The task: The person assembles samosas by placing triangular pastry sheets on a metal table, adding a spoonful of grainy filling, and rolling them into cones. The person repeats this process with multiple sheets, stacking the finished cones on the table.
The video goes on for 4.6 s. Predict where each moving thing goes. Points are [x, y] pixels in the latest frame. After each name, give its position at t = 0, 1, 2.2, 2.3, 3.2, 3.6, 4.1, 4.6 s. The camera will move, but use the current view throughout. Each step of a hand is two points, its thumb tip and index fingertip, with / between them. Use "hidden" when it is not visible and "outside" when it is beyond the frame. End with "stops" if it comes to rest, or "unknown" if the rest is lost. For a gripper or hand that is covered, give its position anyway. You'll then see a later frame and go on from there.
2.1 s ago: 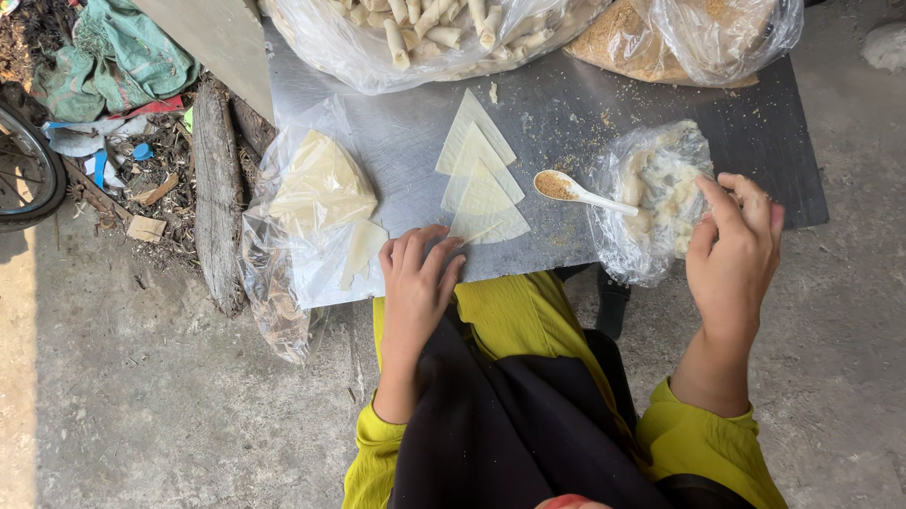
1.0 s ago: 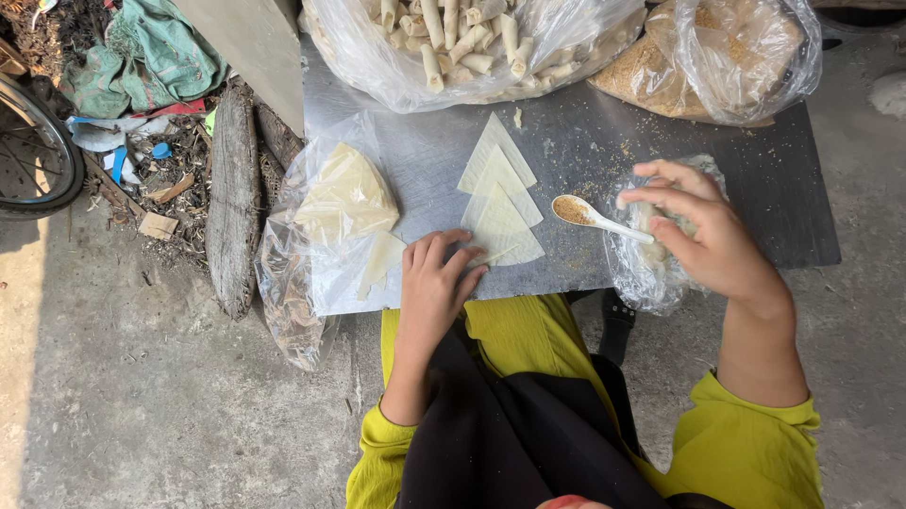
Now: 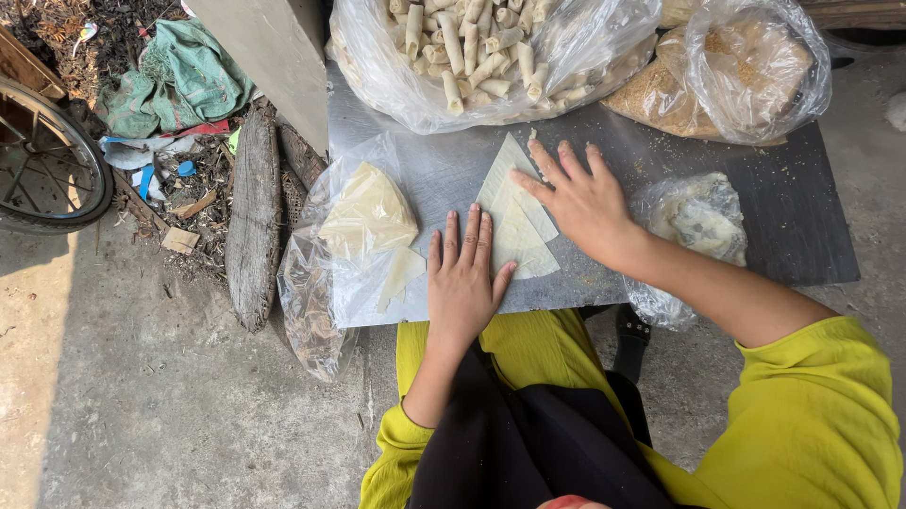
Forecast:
left hand: [513, 261]/[482, 213] [512, 259]/[480, 211] [512, 262]/[481, 215] [513, 262]/[481, 215] [512, 263]/[482, 215] [511, 262]/[481, 216] [510, 262]/[480, 216] [497, 278]/[498, 242]
right hand: [562, 196]/[513, 167] [563, 179]/[506, 161] [586, 159]/[532, 134] [586, 162]/[532, 140] [561, 161]/[527, 144] [553, 151]/[518, 121] [551, 159]/[507, 133] [696, 240]/[677, 178]

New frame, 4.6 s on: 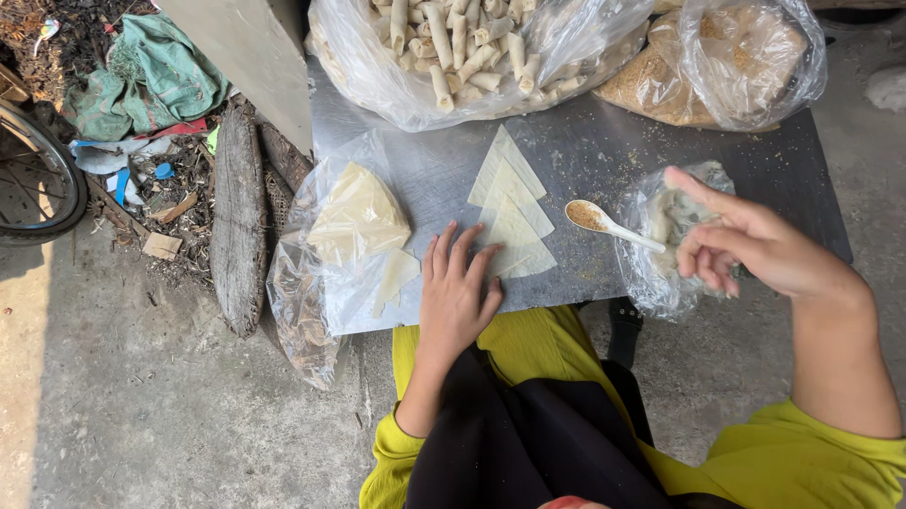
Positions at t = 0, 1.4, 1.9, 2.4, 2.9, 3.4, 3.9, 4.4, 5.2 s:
white plastic spoon: [607, 223] [599, 223] [690, 133] [745, 108] [796, 84] [691, 169] [541, 249] [538, 250] [532, 246]
left hand: [494, 282]/[494, 245] [494, 269]/[486, 260] [490, 281]/[489, 265] [486, 271]/[485, 260] [485, 284]/[487, 266] [492, 276]/[492, 264] [493, 278]/[495, 266] [494, 278]/[490, 269] [500, 280]/[499, 261]
right hand: [694, 234]/[671, 171] [616, 242]/[633, 220] [723, 139]/[721, 132] [739, 93]/[738, 87] [786, 84]/[777, 77] [727, 172]/[723, 173] [559, 249]/[564, 246] stops

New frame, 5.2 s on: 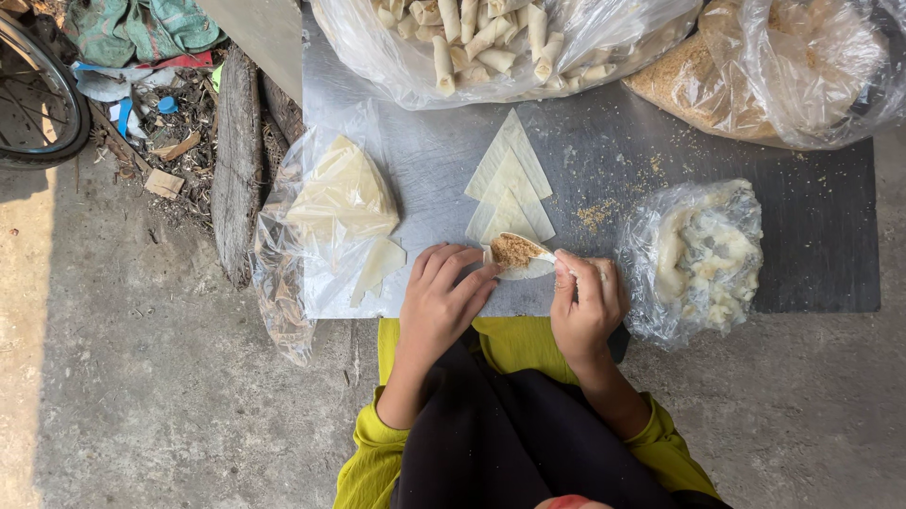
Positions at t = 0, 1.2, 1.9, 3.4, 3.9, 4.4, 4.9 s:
white plastic spoon: [532, 252] [586, 256] stops
triangular pastry sheet: [512, 254] [514, 245] [508, 245] [508, 243] [504, 239] stops
left hand: [493, 284]/[494, 265] [491, 293]/[514, 268] [495, 286]/[498, 263] [493, 281]/[501, 262] [494, 265]/[492, 252] [493, 243]/[491, 233] [495, 250]/[493, 237]
right hand: [558, 259]/[563, 253] [541, 274]/[547, 261] [512, 288]/[516, 257] [509, 287]/[513, 258] [518, 262]/[516, 249] [509, 234]/[516, 227] [512, 248]/[510, 233]

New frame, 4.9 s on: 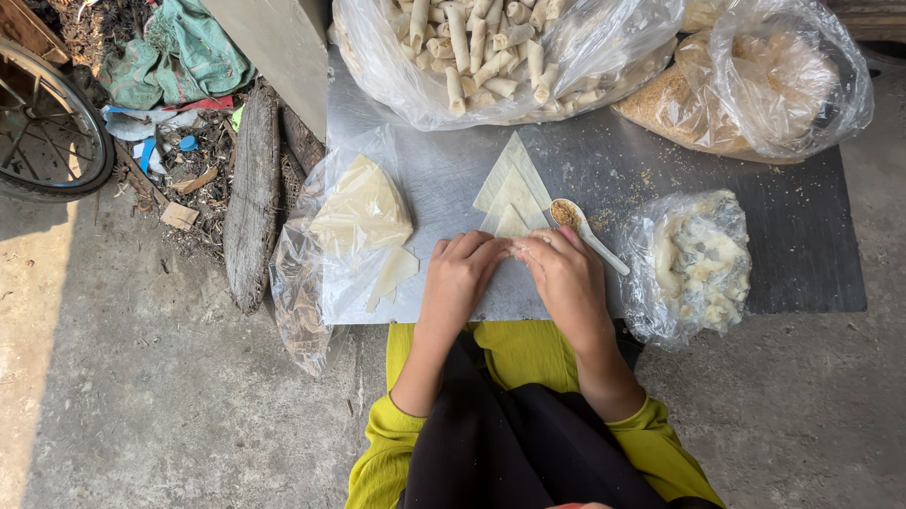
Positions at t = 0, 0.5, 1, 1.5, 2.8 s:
left hand: [504, 255]/[503, 243] [504, 250]/[504, 237] [500, 253]/[505, 235] [509, 245]/[506, 222] [499, 247]/[494, 235]
right hand: [520, 253]/[518, 239] [523, 254]/[518, 237] [522, 247]/[520, 230] [524, 238]/[517, 223] [526, 250]/[527, 221]

